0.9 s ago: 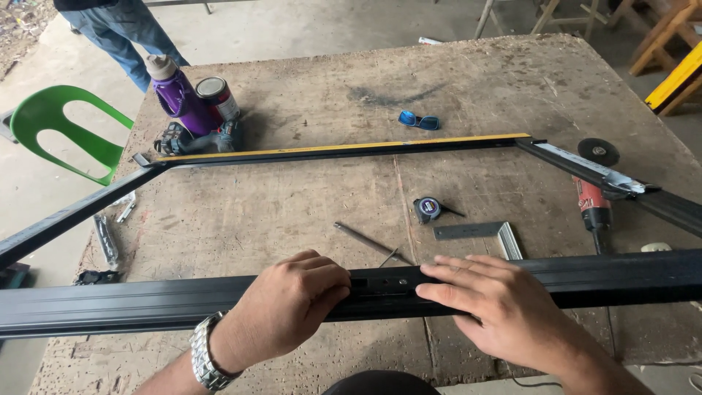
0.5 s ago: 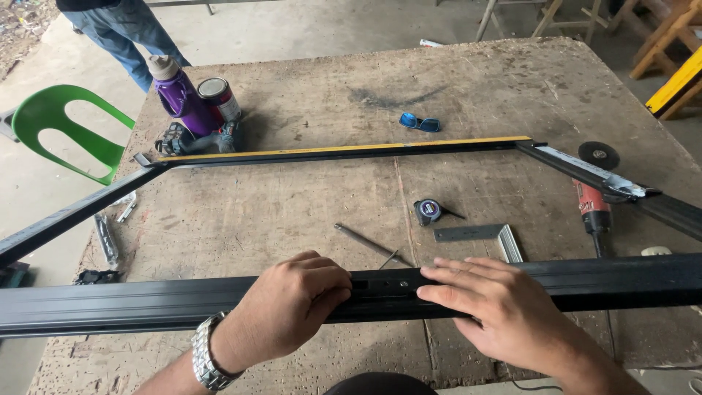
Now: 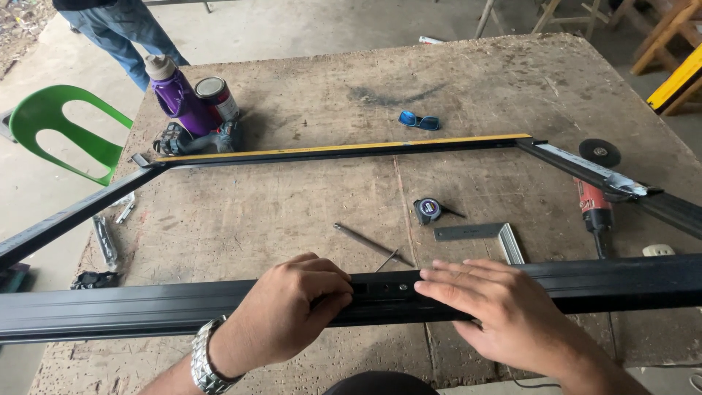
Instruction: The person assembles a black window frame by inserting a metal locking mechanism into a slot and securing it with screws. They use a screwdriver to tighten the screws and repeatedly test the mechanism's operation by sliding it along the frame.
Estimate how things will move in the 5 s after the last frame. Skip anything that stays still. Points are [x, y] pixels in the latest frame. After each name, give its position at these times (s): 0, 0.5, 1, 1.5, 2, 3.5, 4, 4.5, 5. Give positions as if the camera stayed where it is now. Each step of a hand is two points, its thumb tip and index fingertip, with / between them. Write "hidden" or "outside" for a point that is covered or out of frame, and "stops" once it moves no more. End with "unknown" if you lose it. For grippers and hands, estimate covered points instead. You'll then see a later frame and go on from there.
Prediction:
black metal lock mechanism: [362, 289] [362, 287] [362, 288] [339, 287] [330, 285] [340, 274] [345, 278] [343, 289] [352, 307]
black window frame: [367, 300] [368, 298] [368, 299] [342, 298] [344, 295] [349, 292] [352, 293] [349, 302] [356, 318]
left hand: [351, 294]/[350, 300] [350, 290]/[346, 295] [349, 292]/[346, 298] [240, 300]/[264, 281] [252, 285]/[258, 279] [252, 271]/[260, 271] [280, 287]/[297, 275] [297, 301]/[314, 293] [321, 322]/[328, 316]
right hand: [456, 312]/[418, 286] [455, 308]/[417, 284] [457, 308]/[415, 286] [467, 306]/[420, 278] [453, 306]/[426, 270] [459, 299]/[419, 276] [464, 297]/[419, 278] [470, 308]/[419, 286] [459, 322]/[419, 306]

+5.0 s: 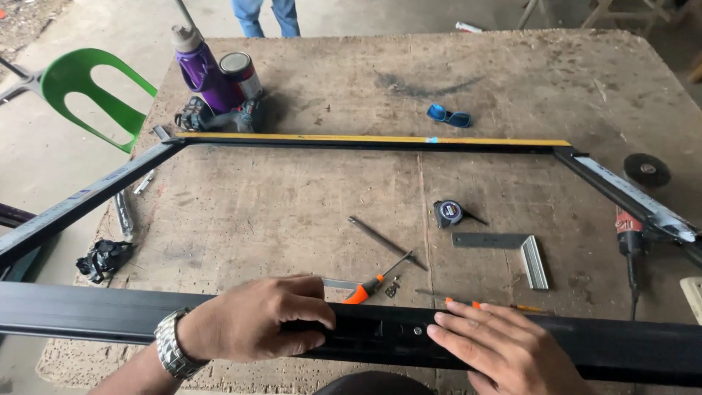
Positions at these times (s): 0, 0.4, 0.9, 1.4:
black metal lock mechanism: [360, 326] [367, 326] [368, 303] [366, 304]
black window frame: [362, 336] [369, 335] [371, 315] [370, 315]
left hand: [325, 338]/[333, 332] [338, 340]/[332, 332] [336, 310]/[322, 312] [339, 313]/[331, 313]
right hand: [473, 351]/[431, 329] [471, 346]/[433, 327] [485, 336]/[440, 302] [487, 334]/[439, 301]

